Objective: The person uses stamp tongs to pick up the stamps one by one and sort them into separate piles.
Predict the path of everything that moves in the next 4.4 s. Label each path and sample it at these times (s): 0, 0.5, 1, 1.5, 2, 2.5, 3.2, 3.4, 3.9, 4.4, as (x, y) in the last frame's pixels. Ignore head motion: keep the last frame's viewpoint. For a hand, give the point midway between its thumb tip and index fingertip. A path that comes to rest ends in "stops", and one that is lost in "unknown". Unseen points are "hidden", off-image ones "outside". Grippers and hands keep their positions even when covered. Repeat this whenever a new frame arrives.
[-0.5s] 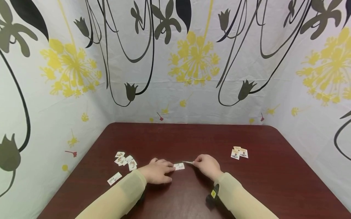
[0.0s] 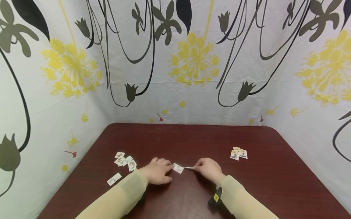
metal stamp tongs: (190, 168) (190, 170) (192, 171) (192, 171) (197, 164) (205, 153) (206, 153) (206, 152) (209, 154) (204, 159)
white oblong postage stamp: (178, 168) (178, 169) (181, 169) (182, 168) (187, 160) (198, 148) stops
small picture postage stamp: (132, 165) (132, 165) (132, 165) (132, 165) (132, 165) (132, 165) (132, 165) (132, 165) (133, 165) (144, 163)
left hand: (176, 172) (183, 180) (183, 181) (183, 180) (182, 178) (173, 176) (139, 162) (134, 162) (136, 168) (147, 168)
right hand: (198, 169) (198, 172) (200, 172) (199, 172) (203, 165) (212, 156) (212, 155) (213, 156) (217, 157) (211, 161)

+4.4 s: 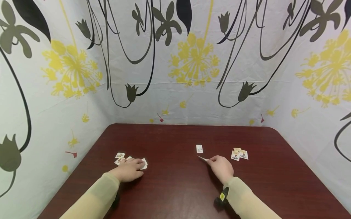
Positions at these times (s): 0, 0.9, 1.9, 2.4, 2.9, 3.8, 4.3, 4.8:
metal stamp tongs: (204, 159) (191, 169) (189, 169) (190, 170) (190, 170) (192, 170) stops
small picture postage stamp: (144, 164) (175, 170) (178, 172) (179, 171) (179, 170) (182, 168) stops
left hand: (147, 168) (178, 177) (176, 179) (179, 182) (179, 181) (176, 178) (183, 179) (181, 181)
right hand: (211, 161) (198, 171) (196, 171) (197, 172) (198, 172) (200, 172) stops

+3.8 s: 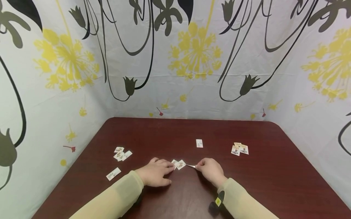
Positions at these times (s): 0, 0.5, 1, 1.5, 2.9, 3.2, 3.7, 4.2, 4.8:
metal stamp tongs: (192, 166) (193, 166) (193, 167) (193, 167) (187, 151) (186, 147) (185, 145) (185, 147) (187, 164)
small picture postage stamp: (182, 164) (182, 165) (182, 166) (182, 166) (177, 149) (176, 145) stops
left hand: (176, 174) (183, 175) (181, 176) (180, 176) (177, 177) (176, 177) (177, 178) stops
right hand: (200, 168) (201, 168) (202, 169) (201, 169) (194, 152) (192, 148) (191, 146) (192, 148) (195, 165)

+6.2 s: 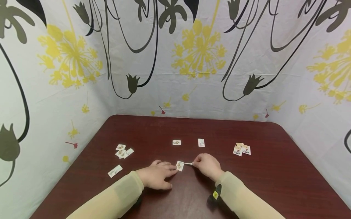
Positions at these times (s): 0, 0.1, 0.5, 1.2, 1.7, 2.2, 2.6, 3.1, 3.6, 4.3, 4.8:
metal stamp tongs: (189, 164) (189, 163) (188, 163) (186, 163) (187, 163) (192, 164) (189, 166) (188, 166) (188, 164) (185, 151) (182, 148)
small picture postage stamp: (180, 165) (180, 165) (180, 165) (180, 167) (180, 167) (178, 166) (178, 165) (177, 165) (178, 163) (174, 149) (172, 145)
right hand: (196, 165) (196, 165) (195, 164) (193, 164) (194, 163) (200, 165) (197, 168) (195, 168) (195, 166) (191, 153) (187, 150)

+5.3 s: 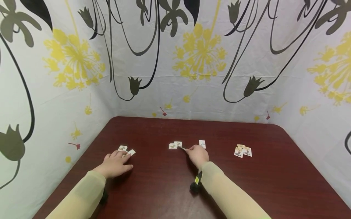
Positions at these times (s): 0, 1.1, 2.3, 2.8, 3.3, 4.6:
metal stamp tongs: (184, 149) (189, 158) (189, 163) (189, 163) (189, 162) (191, 165)
white oblong postage stamp: (131, 153) (162, 158) (178, 164) (179, 164) stops
left hand: (135, 160) (165, 167) (178, 166) (177, 169) (181, 175) (185, 176)
right hand: (191, 151) (196, 161) (196, 166) (197, 165) (196, 164) (199, 167)

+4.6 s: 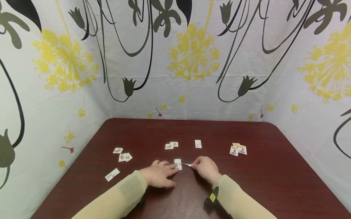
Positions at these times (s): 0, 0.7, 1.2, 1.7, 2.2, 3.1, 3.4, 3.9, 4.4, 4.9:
metal stamp tongs: (188, 165) (191, 164) (200, 157) (208, 150) (210, 148) (213, 151) (214, 152) (213, 152) (209, 154) (197, 162)
white oblong postage stamp: (178, 164) (181, 164) (190, 156) (199, 148) (201, 145) stops
small postage stamp with red picture: (118, 150) (118, 150) (118, 150) (118, 150) (118, 150) (118, 150) (118, 150) (137, 149) (156, 156) (174, 164)
left hand: (181, 177) (180, 177) (169, 174) (155, 171) (145, 168) (129, 160) (125, 154) (142, 154) (161, 161) (179, 170)
right hand: (195, 167) (199, 166) (208, 160) (215, 153) (217, 151) (220, 154) (221, 155) (221, 156) (216, 156) (205, 164)

